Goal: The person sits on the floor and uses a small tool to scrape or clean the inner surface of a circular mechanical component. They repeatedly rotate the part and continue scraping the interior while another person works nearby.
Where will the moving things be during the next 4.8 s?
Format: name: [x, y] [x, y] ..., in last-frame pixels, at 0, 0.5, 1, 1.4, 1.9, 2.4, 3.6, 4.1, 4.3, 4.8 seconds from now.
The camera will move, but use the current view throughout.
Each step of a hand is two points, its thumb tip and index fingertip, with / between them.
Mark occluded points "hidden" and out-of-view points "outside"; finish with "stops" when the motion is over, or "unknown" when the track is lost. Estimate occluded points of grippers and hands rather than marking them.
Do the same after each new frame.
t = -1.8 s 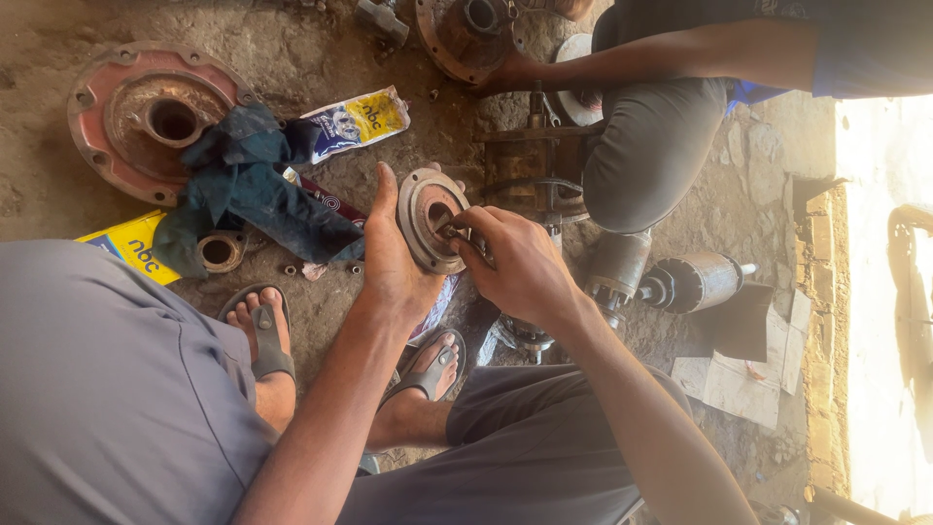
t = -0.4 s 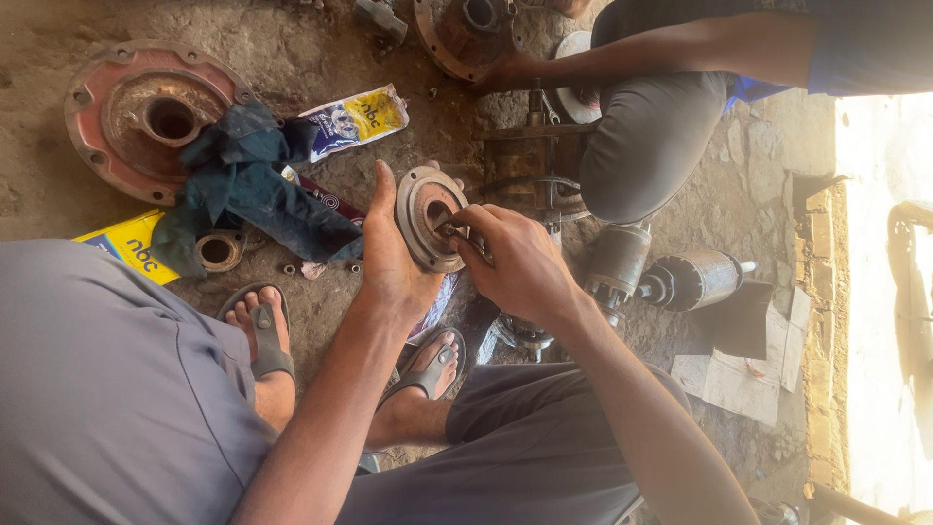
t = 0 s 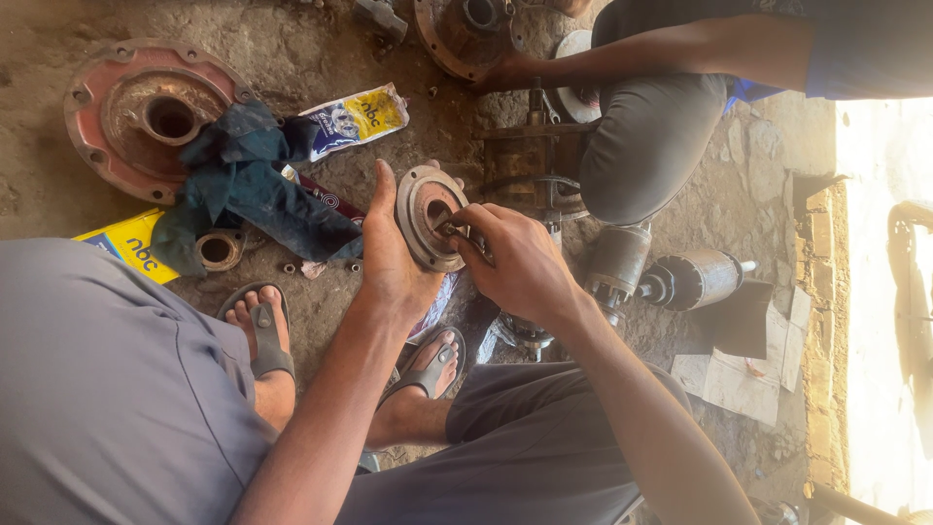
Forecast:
small round metal bearing cover: [433, 217] [433, 217] [433, 216] [433, 215] [433, 215] [436, 212] [461, 162] [496, 156] [493, 156] [491, 203]
small metal scraping tool: [466, 235] [467, 234] [466, 233] [466, 233] [467, 233] [485, 225] hidden hidden hidden [568, 201]
left hand: [372, 171]/[435, 164] [371, 170]/[436, 162] [371, 169]/[437, 166] [371, 169]/[435, 164] [372, 168]/[434, 161] [367, 170]/[434, 160] [449, 150]/[452, 162] [450, 94]/[503, 128] [446, 107]/[501, 129] [399, 145]/[497, 125]
right hand: [456, 245]/[453, 222] [456, 245]/[452, 221] [456, 245]/[451, 221] [455, 243]/[452, 220] [452, 247]/[450, 221] [467, 233]/[472, 216] [491, 219]/[490, 187] [505, 187]/[504, 169] [519, 185]/[519, 171] [548, 207]/[555, 176]

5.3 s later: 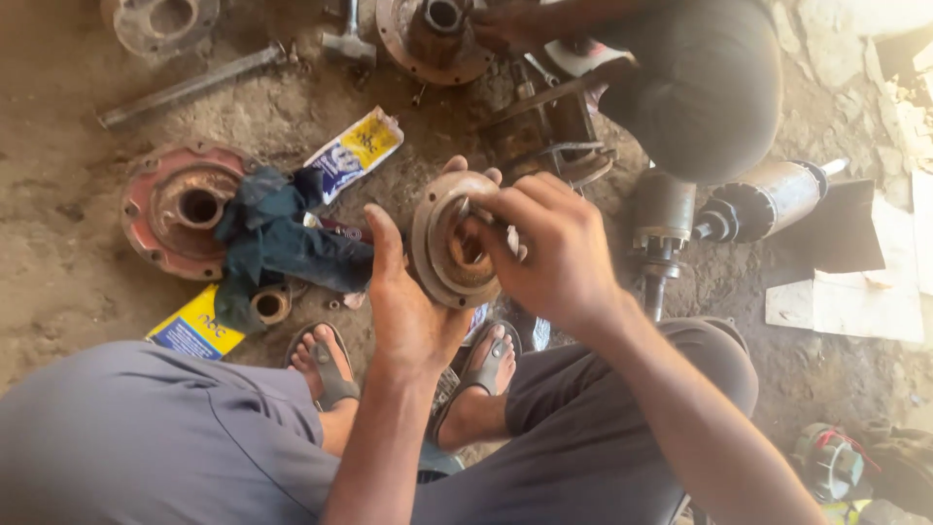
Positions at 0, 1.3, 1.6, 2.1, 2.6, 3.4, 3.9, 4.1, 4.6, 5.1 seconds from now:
small round metal bearing cover: [459, 239] [416, 228] [410, 224] [378, 218] [380, 221] [377, 222] [381, 222] [380, 223] [388, 225] [390, 223]
small metal scraping tool: [493, 223] [465, 239] [482, 238] [468, 252] [471, 254] [455, 270] [457, 264] [455, 265] [451, 275] [451, 276]
left hand: [362, 206]/[459, 164] [303, 201]/[407, 158] [294, 203]/[397, 154] [259, 211]/[355, 147] [267, 215]/[358, 156] [263, 214]/[359, 153] [270, 214]/[358, 156] [270, 213]/[357, 158] [282, 213]/[371, 159] [284, 211]/[372, 156]
right hand: [481, 238]/[475, 208] [457, 255]/[457, 234] [464, 243]/[465, 224] [448, 264]/[451, 244] [450, 264]/[453, 246] [437, 279]/[436, 256] [440, 280]/[438, 253] [439, 281]/[437, 253] [442, 288]/[444, 266] [445, 289]/[440, 262]

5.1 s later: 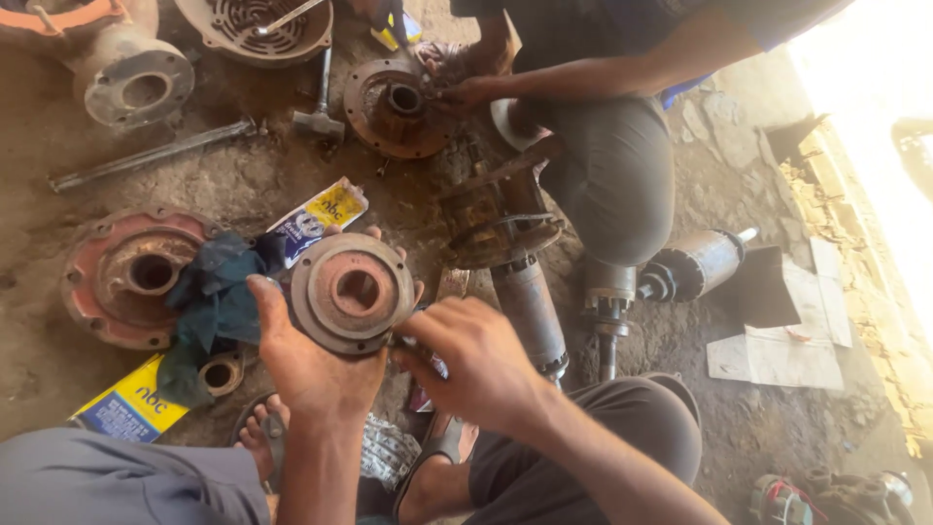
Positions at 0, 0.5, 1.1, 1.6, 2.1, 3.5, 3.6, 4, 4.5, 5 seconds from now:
small round metal bearing cover: [351, 292] [358, 292] [358, 292] [362, 291] [366, 290] [423, 242] [423, 237] [419, 245] [414, 255] [417, 265]
small metal scraping tool: [411, 343] [413, 342] [414, 346] [420, 338] [416, 343] hidden hidden hidden [469, 281] [464, 299]
left hand: [245, 281]/[336, 229] [255, 279]/[341, 230] [256, 278]/[340, 231] [263, 278]/[344, 232] [268, 278]/[347, 233] [384, 223]/[410, 218] [372, 216]/[403, 206] [374, 209]/[419, 189] [357, 229]/[410, 215] [354, 245]/[407, 225]
right hand: [406, 356]/[401, 330] [407, 357]/[399, 326] [404, 356]/[403, 328] [411, 353]/[403, 321] [407, 358]/[397, 323] [457, 291]/[457, 255] [437, 282]/[438, 249] [463, 265]/[466, 240] [465, 291]/[470, 272] [457, 309]/[457, 288]

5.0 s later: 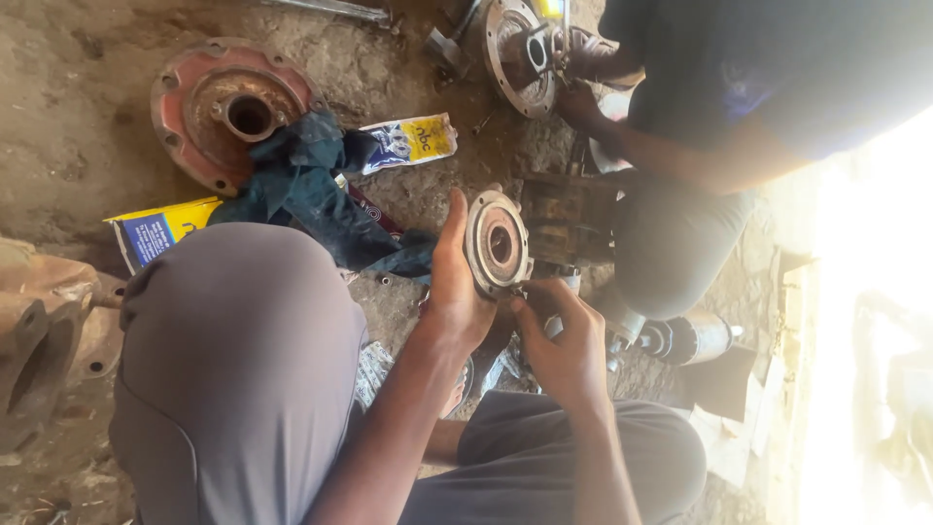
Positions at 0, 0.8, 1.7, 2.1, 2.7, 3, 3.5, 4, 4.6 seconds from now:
left hand: [449, 196]/[504, 201] [443, 192]/[505, 195] [441, 190]/[497, 182] stops

